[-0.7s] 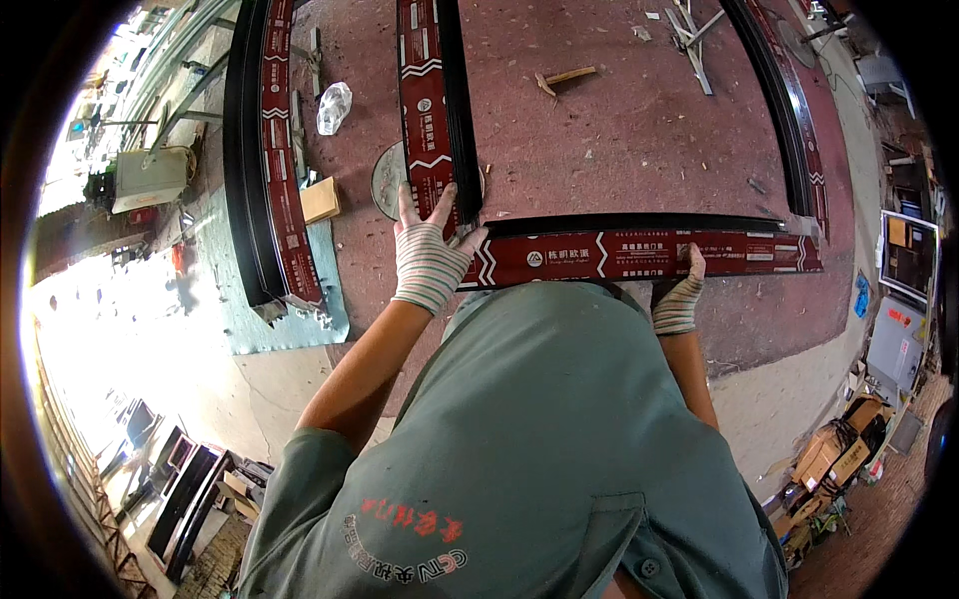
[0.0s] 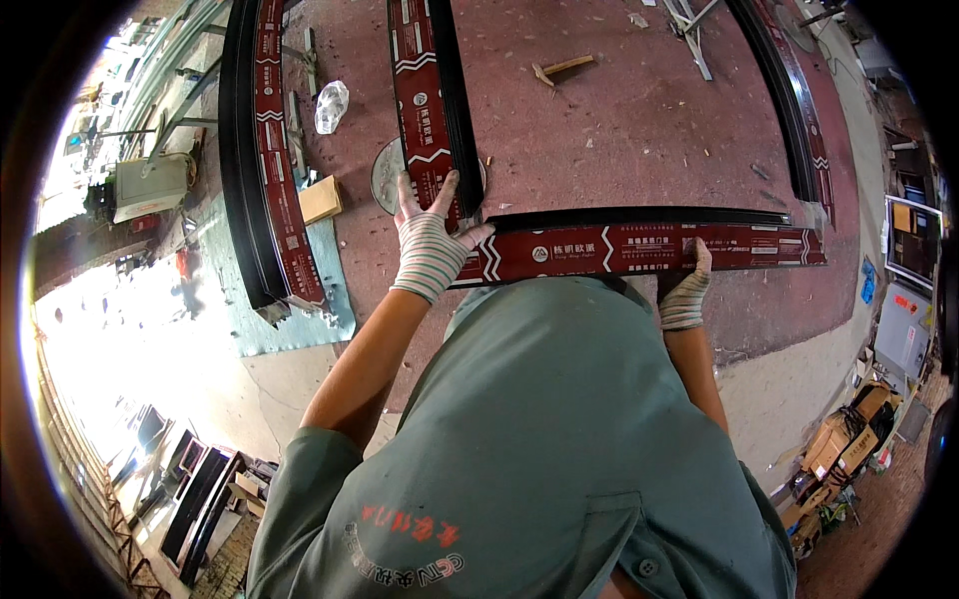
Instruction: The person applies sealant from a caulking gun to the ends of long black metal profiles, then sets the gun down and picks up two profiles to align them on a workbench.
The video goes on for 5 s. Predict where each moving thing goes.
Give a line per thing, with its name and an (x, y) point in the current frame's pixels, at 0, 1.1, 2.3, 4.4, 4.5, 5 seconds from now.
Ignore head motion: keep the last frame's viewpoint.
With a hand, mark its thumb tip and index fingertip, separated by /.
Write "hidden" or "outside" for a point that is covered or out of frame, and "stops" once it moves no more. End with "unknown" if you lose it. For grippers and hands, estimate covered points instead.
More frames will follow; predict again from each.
left hand: (488, 234)/(453, 174) (432, 259)/(475, 215) (429, 150)/(446, 159) (428, 273)/(414, 243) (428, 270)/(415, 240) (429, 267)/(426, 245)

